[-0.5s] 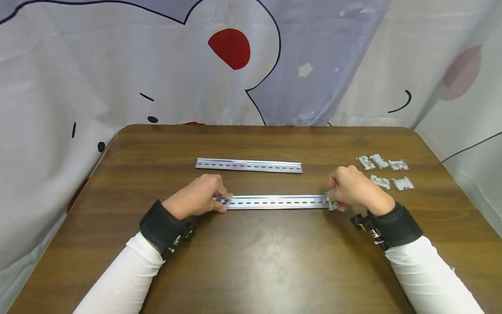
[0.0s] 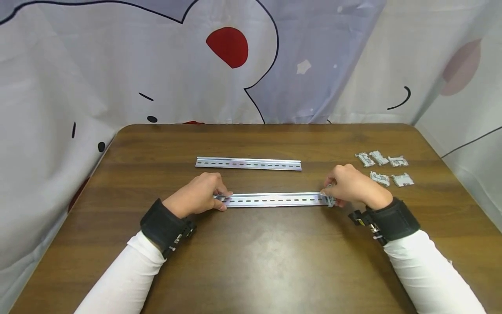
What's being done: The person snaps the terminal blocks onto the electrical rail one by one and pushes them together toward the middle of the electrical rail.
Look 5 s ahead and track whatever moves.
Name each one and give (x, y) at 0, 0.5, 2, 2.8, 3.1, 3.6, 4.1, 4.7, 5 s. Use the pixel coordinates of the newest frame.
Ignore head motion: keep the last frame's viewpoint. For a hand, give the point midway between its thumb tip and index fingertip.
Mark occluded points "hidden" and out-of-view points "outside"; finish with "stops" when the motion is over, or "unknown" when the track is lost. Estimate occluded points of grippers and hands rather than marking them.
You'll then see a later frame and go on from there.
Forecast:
gray terminal block: (329, 199) (324, 197) (264, 197) stops
gray terminal block: (380, 179) (380, 179) (380, 179) (380, 179) (381, 180) (378, 179) (377, 182) (356, 191) (344, 200)
right hand: (320, 190) (319, 190) (272, 188) (356, 165) (368, 170) (373, 178) (372, 180) (353, 192) (342, 198)

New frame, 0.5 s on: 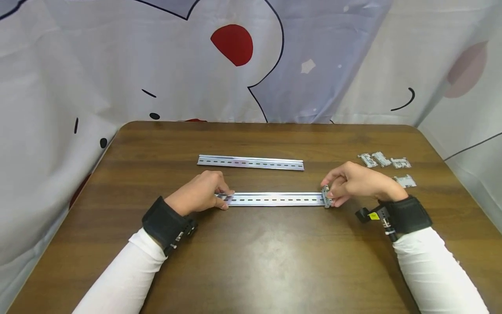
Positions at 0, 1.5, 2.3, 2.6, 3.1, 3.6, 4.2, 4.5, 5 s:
gray terminal block: (326, 197) (267, 196) stops
gray terminal block: (382, 180) (382, 180) (382, 180) (385, 181) (382, 180) (380, 183) (359, 192) (347, 200) (339, 199)
right hand: (321, 191) (274, 187) (359, 166) (371, 171) (376, 180) (374, 181) (356, 193) (345, 198) (334, 198)

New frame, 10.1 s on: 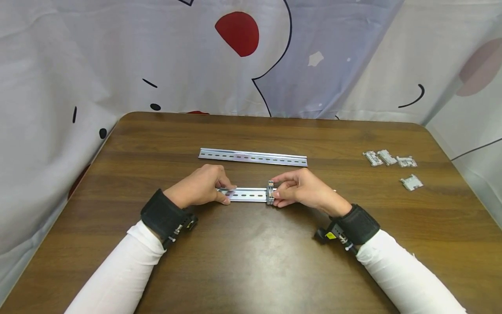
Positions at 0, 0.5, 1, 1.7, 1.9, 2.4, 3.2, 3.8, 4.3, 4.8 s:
gray terminal block: (411, 182) (411, 182) (411, 182) (410, 182) (410, 182) (409, 182) (409, 181) (398, 176) (382, 188) (353, 202)
right hand: (269, 188) (269, 188) (288, 181) (356, 174) (370, 171) (399, 169) (403, 182) (388, 176) (375, 184) (347, 198)

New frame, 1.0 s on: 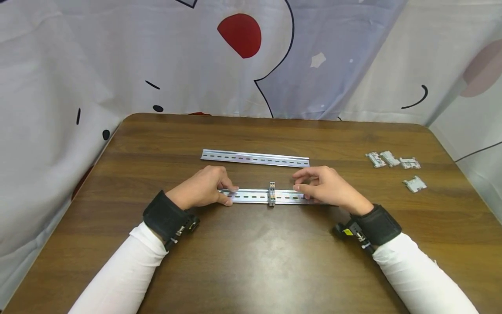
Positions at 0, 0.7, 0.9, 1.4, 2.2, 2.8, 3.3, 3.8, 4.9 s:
gray terminal block: (415, 184) (414, 184) (414, 184) (413, 184) (413, 182) (402, 177) (386, 189) (356, 203) (342, 196)
right hand: (290, 183) (359, 176) (373, 172) (402, 170) (406, 183) (391, 177) (378, 186) (349, 200) (332, 191)

